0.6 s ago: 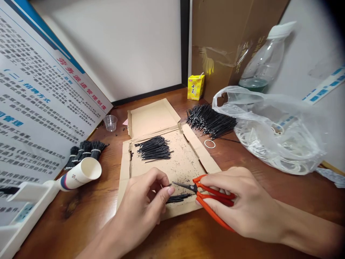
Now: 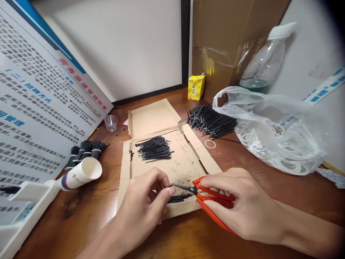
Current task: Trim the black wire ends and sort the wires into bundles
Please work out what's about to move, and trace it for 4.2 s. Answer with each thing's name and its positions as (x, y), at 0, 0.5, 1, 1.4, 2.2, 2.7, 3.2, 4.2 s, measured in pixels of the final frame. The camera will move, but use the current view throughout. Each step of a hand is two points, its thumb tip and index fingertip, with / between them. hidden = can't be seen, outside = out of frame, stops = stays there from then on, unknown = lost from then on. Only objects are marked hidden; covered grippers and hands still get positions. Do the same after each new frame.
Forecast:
right hand: (203, 193)/(201, 198) (204, 192)/(203, 200) (204, 194)/(209, 207) (203, 191)/(208, 205) (204, 194)/(202, 201) (203, 193)/(214, 209) (203, 197)/(211, 210) (204, 198)/(206, 207)

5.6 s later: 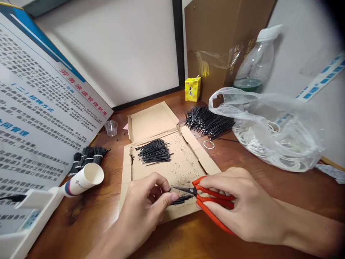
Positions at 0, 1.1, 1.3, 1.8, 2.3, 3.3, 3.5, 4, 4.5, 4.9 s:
red-handled scissors: (204, 198) (203, 195) (203, 196) (203, 196) (203, 196) (203, 190) (203, 188) (204, 187) (204, 190) (203, 194)
short black wire: hidden hidden hidden hidden hidden hidden hidden (175, 199) (167, 185) (170, 184)
left hand: (175, 191)/(166, 196) (173, 189)/(169, 196) (173, 191)/(169, 197) (173, 190)/(170, 195) (173, 190)/(171, 196) (159, 172)/(162, 174) (162, 175)/(166, 175) (170, 197)/(171, 205) (167, 182)/(170, 189) (168, 186)/(172, 195)
right hand: (205, 194)/(203, 202) (204, 192)/(210, 206) (204, 194)/(210, 206) (203, 193)/(209, 205) (204, 193)/(213, 208) (201, 186)/(199, 189) (200, 185)/(201, 190) (201, 184)/(201, 189) (203, 186)/(198, 187) (203, 191)/(200, 196)

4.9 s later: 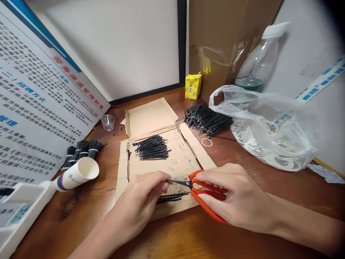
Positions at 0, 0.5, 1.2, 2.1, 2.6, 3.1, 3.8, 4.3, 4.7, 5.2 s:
red-handled scissors: (200, 191) (200, 191) (200, 191) (201, 191) (200, 192) (201, 191) (200, 188) (201, 187) (200, 186) (200, 183)
short black wire: (168, 181) (168, 181) (169, 181) (167, 180) (167, 182) (168, 181) (167, 177) (161, 164) hidden hidden
left hand: (165, 183)/(169, 191) (165, 182)/(170, 191) (165, 183)/(171, 193) (166, 182)/(171, 190) (167, 183)/(172, 194) (167, 183)/(171, 195) (164, 182)/(170, 185) (158, 163)/(159, 167) (162, 170)/(165, 169) (172, 197)/(170, 203)
right hand: (200, 188)/(197, 193) (199, 186)/(202, 195) (200, 186)/(202, 197) (200, 187)/(197, 191) (200, 188)/(199, 194) (202, 187)/(197, 192) (200, 184)/(194, 186) (199, 182)/(196, 185) (199, 182)/(197, 185) (200, 180)/(200, 186)

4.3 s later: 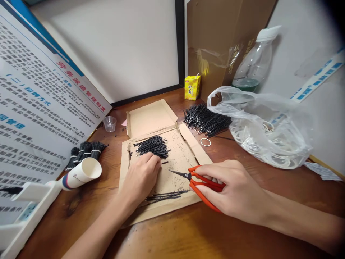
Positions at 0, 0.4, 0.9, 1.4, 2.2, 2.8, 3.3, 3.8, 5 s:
short black wire: hidden hidden (175, 195) (165, 178) (165, 177) (163, 179) stops
left hand: (158, 162)/(159, 166) (162, 168)/(165, 168) (172, 194)/(170, 200) (160, 179)/(166, 177) (165, 179)/(169, 186) (167, 181)/(166, 185) stops
right hand: (197, 179)/(194, 182) (197, 179)/(195, 182) (198, 177)/(198, 183) (199, 180)/(197, 183) (198, 183)/(201, 192) (197, 186)/(200, 194) (197, 185)/(206, 198) (196, 186)/(200, 195) (199, 185)/(203, 196)

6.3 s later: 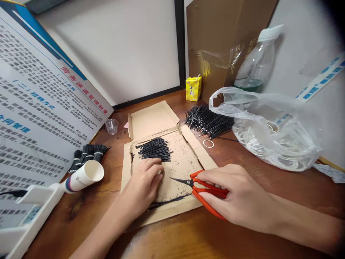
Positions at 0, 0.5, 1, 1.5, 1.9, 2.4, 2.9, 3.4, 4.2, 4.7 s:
short black wire: hidden (178, 201) (168, 180) (169, 182) (169, 182) (167, 182) (162, 175) (163, 166) (165, 164) hidden
left hand: (159, 173)/(166, 171) (173, 200)/(174, 207) (167, 183)/(168, 189) (167, 183)/(171, 187) (168, 183)/(171, 189) (167, 183)/(171, 189) (158, 173)/(163, 168) (161, 177)/(165, 172) (161, 176)/(166, 170) (159, 176)/(163, 172)
right hand: (200, 185)/(197, 189) (202, 183)/(199, 189) (202, 187)/(197, 189) (202, 188)/(206, 198) (203, 189)/(215, 204) (202, 188)/(207, 200) (200, 183)/(197, 187) (200, 182)/(197, 188) (200, 183)/(197, 187) (200, 184)/(200, 188)

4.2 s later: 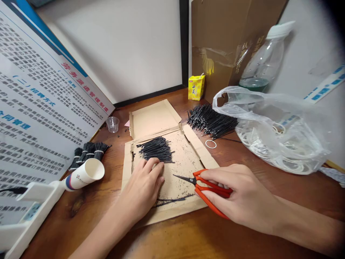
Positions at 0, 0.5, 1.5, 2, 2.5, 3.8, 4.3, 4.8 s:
red-handled scissors: (204, 188) (204, 187) (205, 190) (204, 191) (203, 188) (203, 189) (216, 150) (211, 150)
short black wire: hidden hidden (169, 179) (168, 182) (162, 176) hidden hidden hidden
left hand: (162, 175)/(167, 169) (160, 176)/(164, 171) (167, 181)/(172, 187) (168, 183)/(170, 190) (163, 175)/(166, 179) (162, 174)/(165, 170) (150, 167)/(155, 171) (136, 146)/(139, 146)
right hand: (203, 184)/(199, 188) (202, 184)/(203, 189) (204, 188)/(201, 192) (203, 188)/(202, 195) (202, 184)/(200, 190) (200, 186)/(198, 188) (219, 147)/(224, 156) (217, 151)/(224, 158)

